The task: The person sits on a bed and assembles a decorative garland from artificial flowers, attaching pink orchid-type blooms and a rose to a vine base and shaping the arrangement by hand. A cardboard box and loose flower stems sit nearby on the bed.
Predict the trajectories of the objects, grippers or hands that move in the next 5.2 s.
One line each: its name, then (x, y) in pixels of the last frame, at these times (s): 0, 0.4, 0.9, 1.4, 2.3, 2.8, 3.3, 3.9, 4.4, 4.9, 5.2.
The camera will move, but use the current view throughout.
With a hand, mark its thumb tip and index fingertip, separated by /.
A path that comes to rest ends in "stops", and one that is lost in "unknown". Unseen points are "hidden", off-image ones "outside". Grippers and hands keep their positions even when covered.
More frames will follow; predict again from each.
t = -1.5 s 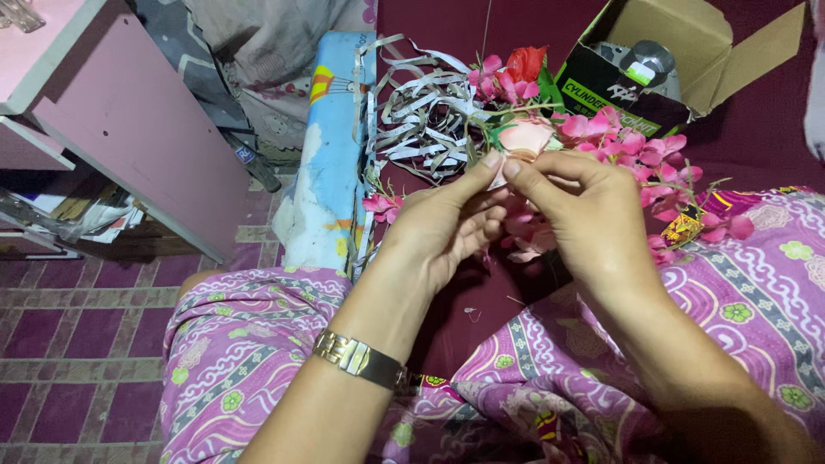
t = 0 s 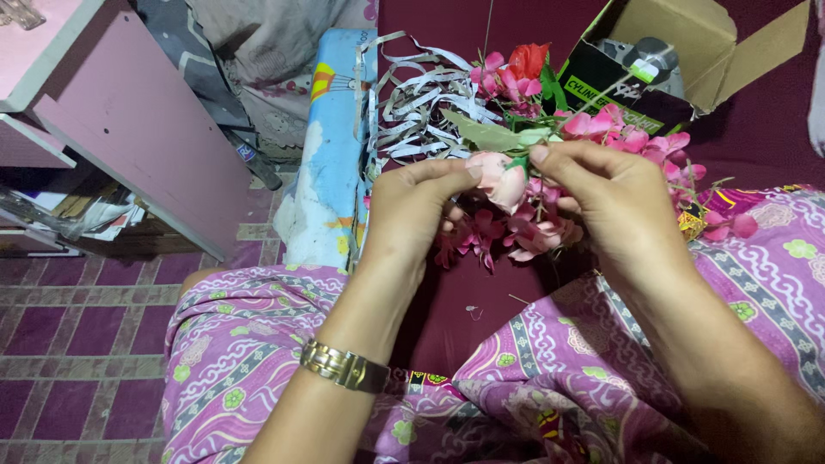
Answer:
pale pink artificial rose with leafy stem: (503, 175) (519, 182) (526, 183) (522, 198) (511, 202) (509, 172) (501, 156) (493, 158) (486, 157) (482, 156) (486, 164)
left hand: (473, 174)/(477, 169) (488, 181)/(483, 191) (488, 183)/(501, 199) (494, 194)/(469, 225) (413, 181)/(426, 160) (477, 167)/(462, 172) (486, 155)/(475, 167) (459, 156)/(465, 178) (463, 155)/(463, 182) (460, 150)/(466, 168) (465, 169)/(452, 161)
right hand: (542, 155)/(528, 158) (541, 149)/(537, 164) (555, 149)/(553, 167) (546, 163)/(545, 180) (531, 162)/(520, 181) (551, 145)/(530, 167) (510, 158)/(506, 146) (533, 150)/(528, 150) (531, 155)/(517, 150) (526, 168)/(518, 175) (534, 145)/(519, 132)

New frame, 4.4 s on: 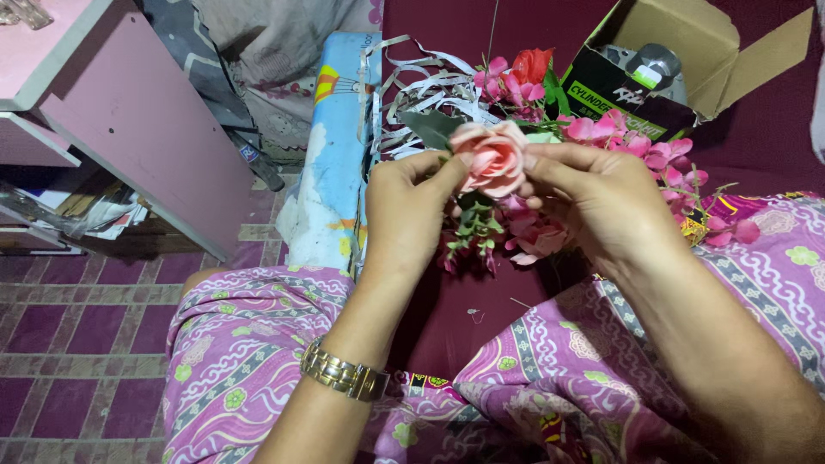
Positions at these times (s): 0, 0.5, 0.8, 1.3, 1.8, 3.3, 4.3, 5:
pale pink artificial rose with leafy stem: (490, 160) (487, 159) (492, 168) (520, 200) (549, 207) (530, 251) (517, 222) (493, 263)
left hand: (468, 157)/(467, 184) (464, 152)/(470, 171) (469, 172)/(456, 164) (462, 172)/(466, 170) (419, 179)/(436, 170) (470, 260)/(475, 251) (470, 198)/(475, 203) (464, 211)/(474, 209)
right hand: (535, 159)/(521, 153) (530, 171)/(522, 178) (538, 149)/(524, 135) (550, 165)/(537, 170) (581, 167)/(561, 171) (563, 179)/(550, 179) (550, 179)/(535, 193) (521, 201)/(494, 187)

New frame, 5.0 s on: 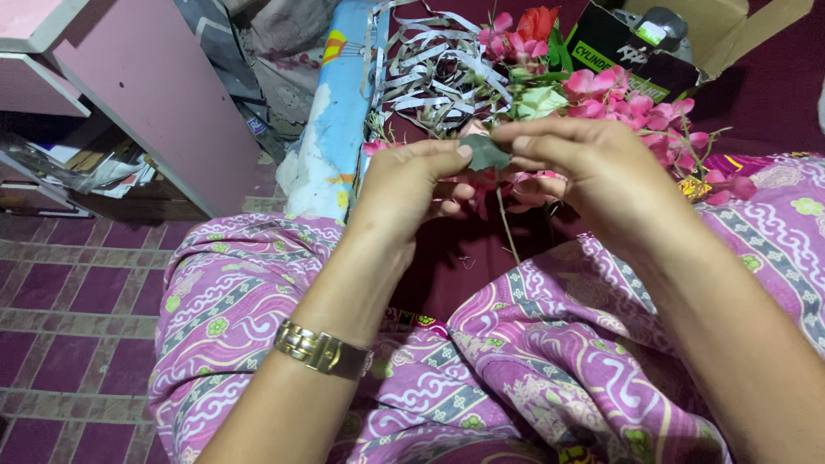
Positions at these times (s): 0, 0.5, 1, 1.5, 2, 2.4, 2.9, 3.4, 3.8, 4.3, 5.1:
pale pink artificial rose with leafy stem: (485, 152) (479, 176) (478, 209) (494, 162) (464, 65) (497, 67) stops
bright pink artificial orchid spray: (621, 111) (621, 111) (621, 111) (621, 111) (621, 111) (529, 145) (566, 109) (573, 97) (577, 109) (577, 104) (565, 100)
left hand: (464, 154)/(474, 155) (456, 136)/(470, 152) (462, 144)/(464, 163) (390, 112)/(414, 127) (426, 166)/(434, 160) (466, 188)/(471, 153) (465, 151)/(458, 152) (464, 111)/(476, 114) (456, 129)/(476, 119) (473, 150)/(472, 151) (470, 158)/(469, 145)
right hand: (519, 139)/(494, 129) (496, 163)/(488, 156) (506, 160)/(491, 172) (538, 119)/(527, 133) (494, 101)/(485, 72) (560, 119)/(542, 112) (529, 170)/(521, 149) (499, 140)/(483, 137) (513, 145)/(491, 148) (538, 119)/(526, 130) (529, 139)/(509, 136)

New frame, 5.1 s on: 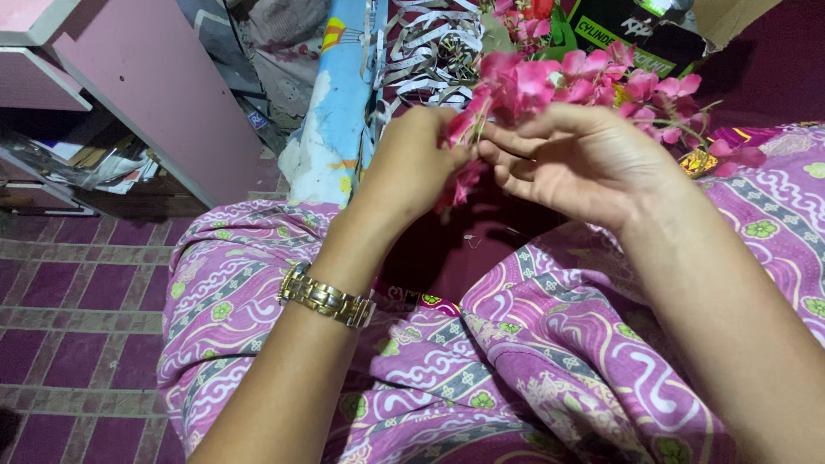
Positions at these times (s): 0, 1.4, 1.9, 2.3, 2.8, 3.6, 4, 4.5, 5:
bright pink artificial orchid spray: (565, 85) (568, 105) (567, 105) (570, 109) (570, 103) (574, 98) (577, 96) (574, 96) (579, 100)
left hand: (470, 150)/(470, 137) (476, 125)/(474, 136) (474, 121)/(474, 124) (474, 120)/(476, 131) (487, 107)/(481, 128) (492, 104)/(497, 119) (489, 107)/(502, 109) (501, 121)/(493, 131) (491, 116)/(504, 124)
right hand: (530, 128)/(509, 126) (529, 122)/(514, 128) (494, 130)/(485, 136) (497, 131)/(488, 138) (531, 113)/(521, 106) (527, 98)/(509, 106) (536, 88)/(515, 95) (524, 111)/(513, 116) (532, 122)/(521, 125)

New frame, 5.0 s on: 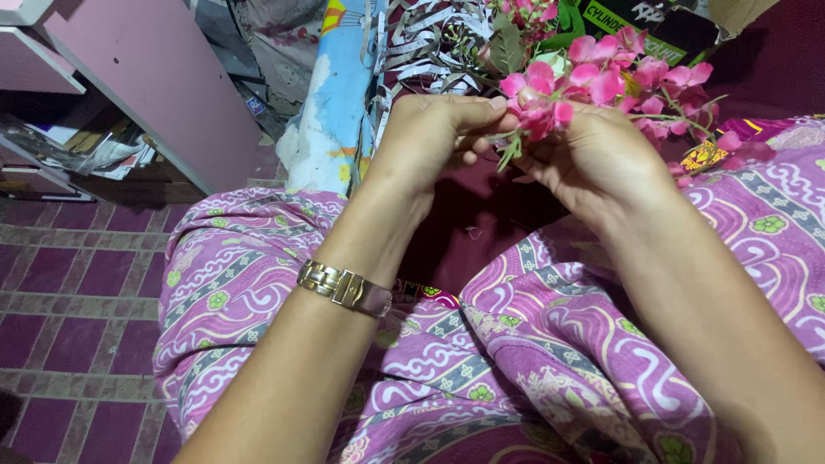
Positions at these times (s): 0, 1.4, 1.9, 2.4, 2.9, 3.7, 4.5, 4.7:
bright pink artificial orchid spray: (590, 85) (591, 91) (584, 81) (607, 72) (607, 71) (606, 90) (608, 78) (605, 85)
left hand: (496, 102)/(510, 111) (487, 102)/(479, 124) (469, 108)/(467, 109) (475, 109)/(476, 111) (477, 104)/(483, 106) (495, 140)/(468, 151) (462, 135)/(461, 139) (484, 138)/(477, 138)
right hand: (538, 109)/(526, 112) (545, 106)/(539, 112) (539, 99)/(531, 102) (492, 118)/(492, 105) (497, 115)/(501, 109) (508, 145)/(505, 142) (536, 95)/(534, 128) (499, 132)/(490, 124)

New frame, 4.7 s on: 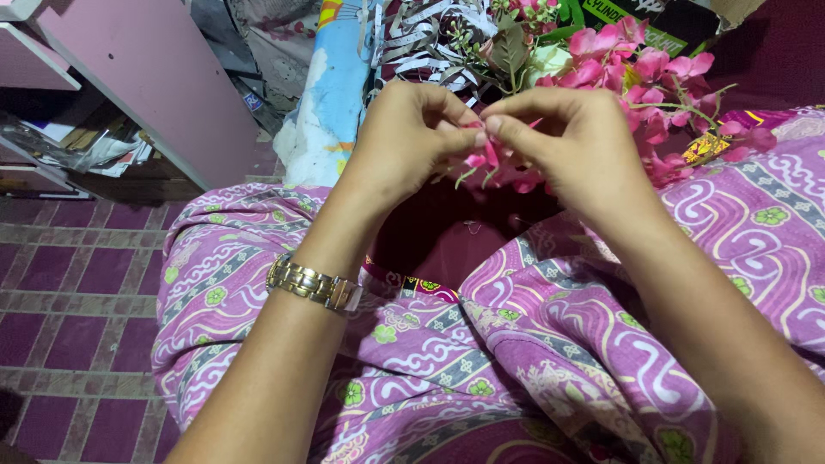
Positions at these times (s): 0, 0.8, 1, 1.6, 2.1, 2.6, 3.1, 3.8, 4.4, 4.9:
bright pink artificial orchid spray: (603, 77) (595, 81) (595, 81) (590, 100) (601, 78) (589, 89) (594, 78) (591, 80) (601, 82) (599, 84)
left hand: (481, 133)/(474, 133) (481, 138)/(471, 133) (484, 144)/(473, 142) (483, 172)/(462, 162) (451, 143)/(450, 141) (475, 144)/(467, 142) (468, 129)/(476, 136) (479, 133)/(474, 144) (467, 119)/(451, 124) (402, 100)/(396, 114)
right hand: (496, 126)/(487, 118) (491, 137)/(487, 141) (500, 137)/(494, 140) (503, 163)/(507, 165) (520, 109)/(532, 145) (488, 159)/(479, 150) (495, 141)/(494, 143) (496, 147)/(497, 149) (492, 140)/(500, 141) (503, 139)/(500, 144)

